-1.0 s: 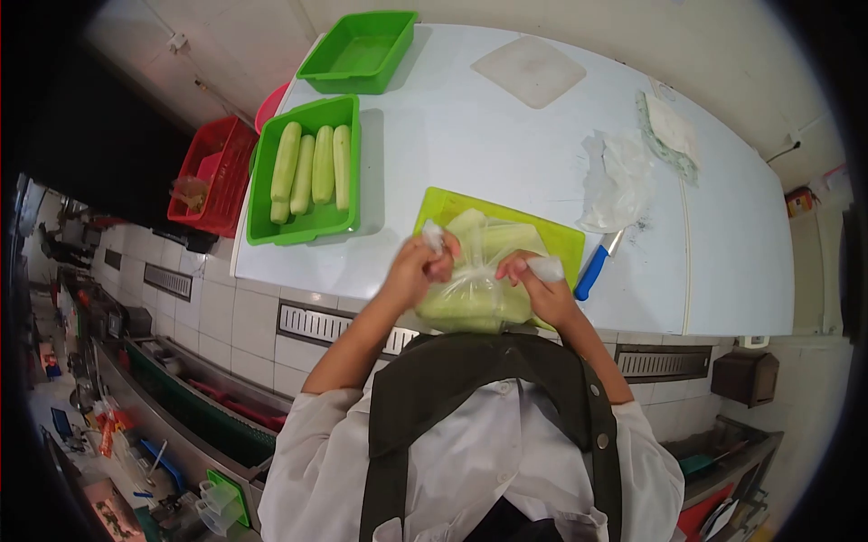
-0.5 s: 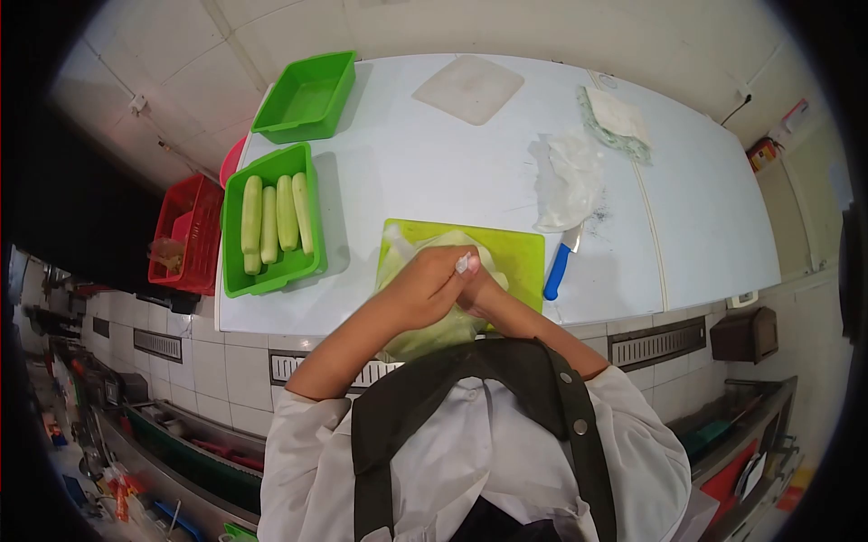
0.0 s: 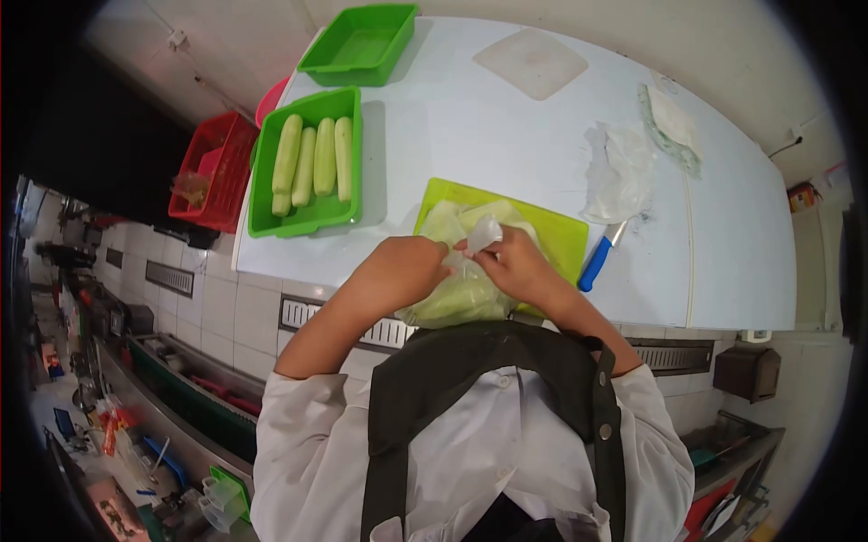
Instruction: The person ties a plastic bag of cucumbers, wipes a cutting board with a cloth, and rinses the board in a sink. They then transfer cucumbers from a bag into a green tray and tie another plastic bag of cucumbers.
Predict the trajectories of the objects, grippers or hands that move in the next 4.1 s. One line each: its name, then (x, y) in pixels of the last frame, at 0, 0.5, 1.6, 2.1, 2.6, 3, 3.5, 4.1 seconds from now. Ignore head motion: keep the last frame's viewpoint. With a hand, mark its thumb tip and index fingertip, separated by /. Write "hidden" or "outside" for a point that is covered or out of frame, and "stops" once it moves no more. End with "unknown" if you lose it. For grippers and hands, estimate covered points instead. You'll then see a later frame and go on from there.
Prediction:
clear plastic bag of peeled cucumbers: (468, 271) (460, 271) (448, 264) (456, 247) (455, 246) (452, 247) (398, 304) (182, 384)
left hand: (446, 267)/(433, 264) (433, 295)/(430, 299) (466, 257)/(467, 254) (450, 233)/(453, 228) (467, 222)/(463, 218) (426, 202)/(432, 185) (346, 368)/(346, 360) (201, 369)/(209, 354)
right hand: (472, 249)/(460, 243) (474, 254)/(470, 257) (480, 255)/(475, 248) (480, 232)/(486, 231) (494, 243)/(485, 228) (470, 254)/(476, 223) (417, 297)/(404, 282) (176, 369)/(176, 364)

